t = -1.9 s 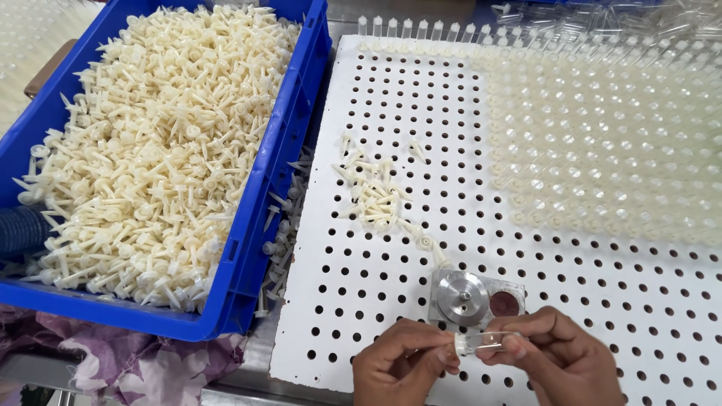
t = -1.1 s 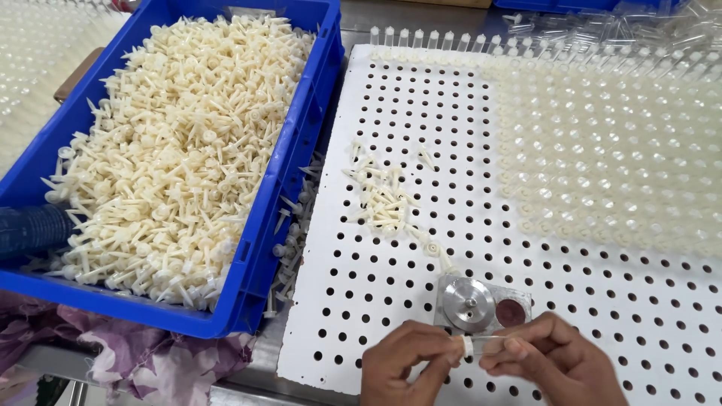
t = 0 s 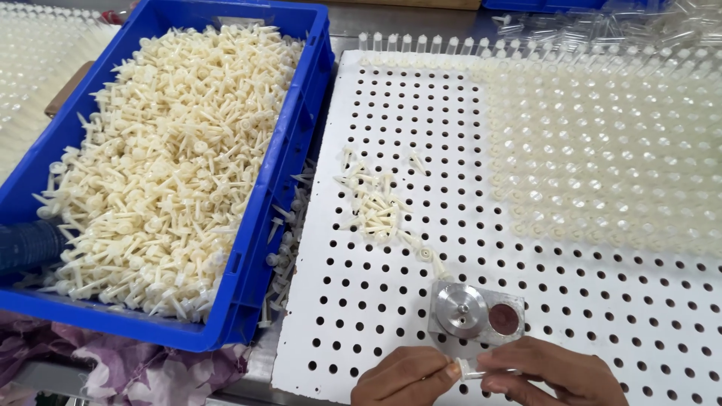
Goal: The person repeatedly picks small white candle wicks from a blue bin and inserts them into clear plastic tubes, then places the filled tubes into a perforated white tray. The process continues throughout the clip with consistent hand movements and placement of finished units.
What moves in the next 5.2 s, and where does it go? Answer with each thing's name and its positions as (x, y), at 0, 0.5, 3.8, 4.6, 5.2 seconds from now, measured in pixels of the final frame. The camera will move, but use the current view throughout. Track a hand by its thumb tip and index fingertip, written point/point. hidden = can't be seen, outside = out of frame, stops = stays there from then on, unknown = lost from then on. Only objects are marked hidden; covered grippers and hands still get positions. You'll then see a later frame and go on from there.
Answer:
white wick with round base: (464, 369) (463, 366) (369, 270) (348, 266) (344, 243)
left hand: (454, 379)/(456, 368) (451, 381)/(453, 369) (362, 276)/(361, 269) (344, 275)/(342, 268) (334, 251)/(340, 245)
right hand: (501, 380)/(493, 358) (505, 390)/(493, 375) (684, 321)/(684, 300) (428, 255)/(441, 242) (401, 240)/(408, 223)

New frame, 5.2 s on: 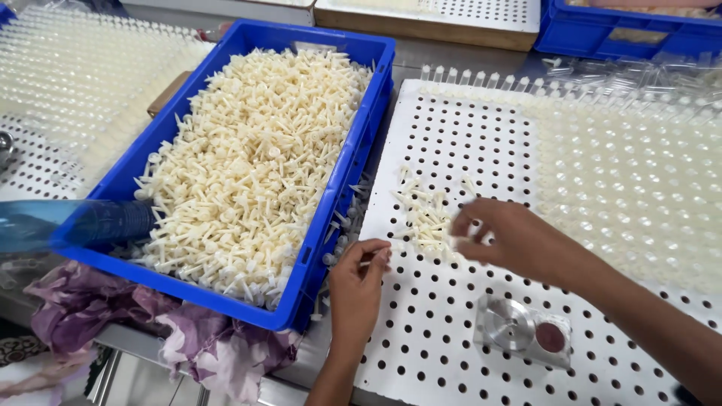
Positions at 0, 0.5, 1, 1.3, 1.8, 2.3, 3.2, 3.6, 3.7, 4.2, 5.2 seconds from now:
handful of clear plastic tubes: hidden hidden hidden hidden outside outside (680, 290) (638, 317) (638, 317) (646, 309) (621, 280)
left hand: (385, 253)/(390, 249) (379, 233)/(373, 210) (389, 210)/(386, 184) outside outside outside (716, 302)/(695, 266) (589, 329)/(585, 289) (536, 361)/(521, 290) (503, 378)/(481, 309) (370, 242)/(356, 211)
right hand: (450, 249)/(456, 234) (457, 209)/(455, 179) outside outside outside outside (646, 317)/(685, 261) (636, 377)/(677, 307) outside/(686, 333) (570, 378)/(580, 330) (603, 363)/(605, 337)

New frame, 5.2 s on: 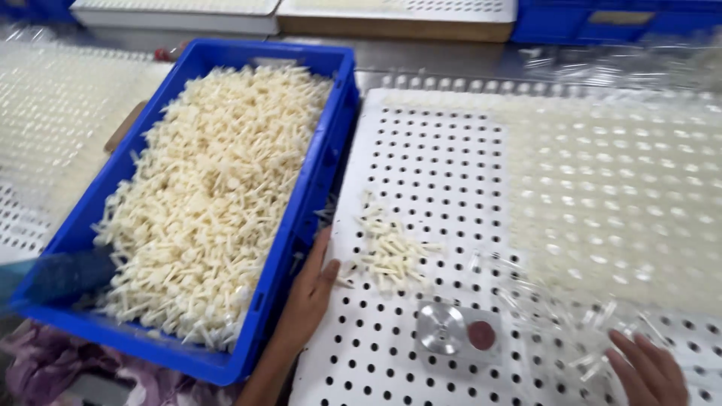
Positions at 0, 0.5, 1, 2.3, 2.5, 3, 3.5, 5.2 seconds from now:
handful of white wicks: hidden hidden (259, 215) (428, 299) stops
left hand: (338, 265)/(326, 230) (268, 223)/(253, 190) (266, 240)/(253, 191) (424, 361)/(431, 289) (407, 393)/(390, 354) outside outside/(423, 382) unknown

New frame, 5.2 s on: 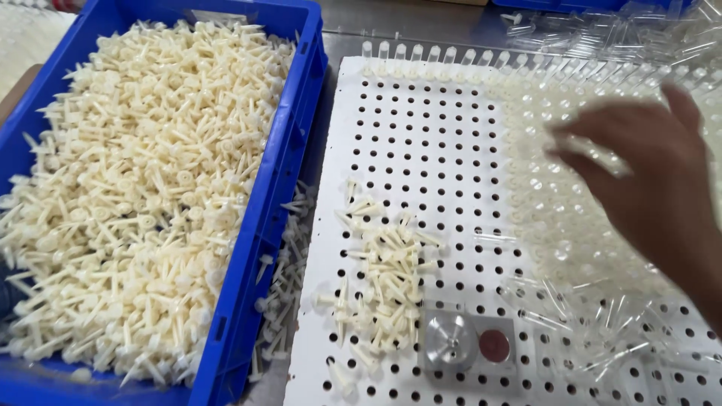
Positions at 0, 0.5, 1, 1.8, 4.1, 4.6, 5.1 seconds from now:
clear plastic tube: hidden hidden (532, 306) (516, 350) hidden hidden hidden
white wick with round base: hidden hidden (425, 404) outside hidden hidden hidden
clear plastic tube: hidden hidden hidden hidden hidden (534, 291) (549, 278)
right hand: (551, 162)/(560, 150) (514, 163)/(518, 147) (532, 320)/(525, 295) (532, 367)/(529, 340) (521, 276)/(537, 278) (533, 313)/(527, 275) (522, 281)/(530, 259)

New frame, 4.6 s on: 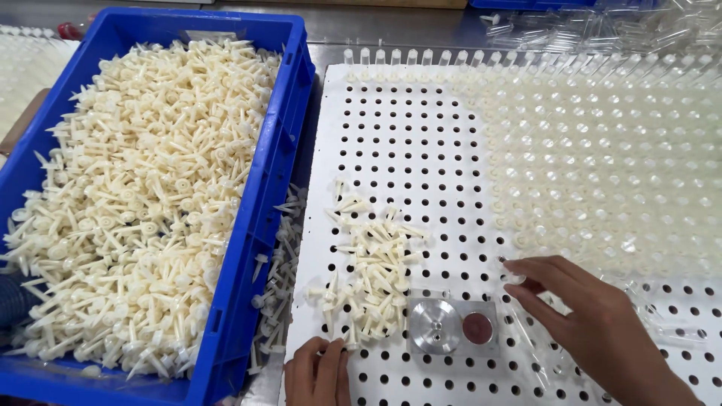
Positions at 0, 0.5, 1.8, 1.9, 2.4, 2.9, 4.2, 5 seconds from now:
clear plastic tube: (514, 277) (526, 265) (502, 332) (505, 355) (468, 396) hidden hidden hidden
white wick with round base: hidden hidden (408, 393) (415, 396) outside hidden hidden hidden
left hand: (342, 362)/(339, 343) (349, 373)/(345, 359) (396, 394)/(399, 385) (402, 395)/(408, 387) outside/(424, 405) (330, 346)/(344, 317) (347, 348)/(345, 331) (365, 361)/(357, 343)
right hand: (514, 298)/(507, 263) (503, 268)/(509, 248) (515, 349)/(511, 323) (513, 369)/(504, 343) (494, 396)/(490, 375) (519, 238)/(519, 210) (527, 300)/(528, 279) (510, 333)/(503, 310)

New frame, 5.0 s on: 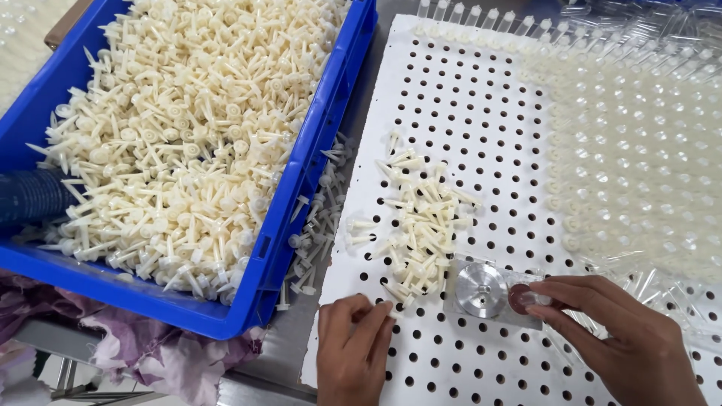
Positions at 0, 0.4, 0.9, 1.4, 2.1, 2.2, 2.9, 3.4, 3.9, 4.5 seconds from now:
clear plastic tube: (532, 299) (500, 359) (484, 355) (525, 60) hidden hidden hidden hidden hidden hidden
white wick with round base: hidden (447, 364) (459, 360) (519, 70) hidden hidden hidden hidden hidden hidden
clear plastic tube: hidden hidden hidden hidden hidden hidden (539, 303) (538, 308) (497, 358) (569, 230)
white wick with round base: hidden hidden hidden hidden hidden hidden hidden (426, 336) (462, 360) hidden
left hand: (391, 322)/(386, 303) (432, 362)/(439, 352) (449, 368)/(448, 361) (403, 327)/(393, 303) (403, 329)/(400, 316) (403, 331)/(401, 318) (410, 327)/(407, 310) (424, 338)/(424, 327) (449, 361)/(455, 353) (418, 317)/(403, 286)
right hand: (545, 316)/(540, 292) (528, 360)/(525, 337) (502, 357)/(502, 340) (527, 68)/(529, 62) (575, 328)/(589, 318) (567, 337)/(581, 323) (550, 311)/(557, 292) (555, 322)/(560, 302) (519, 360)/(524, 346) (569, 242)/(574, 227)

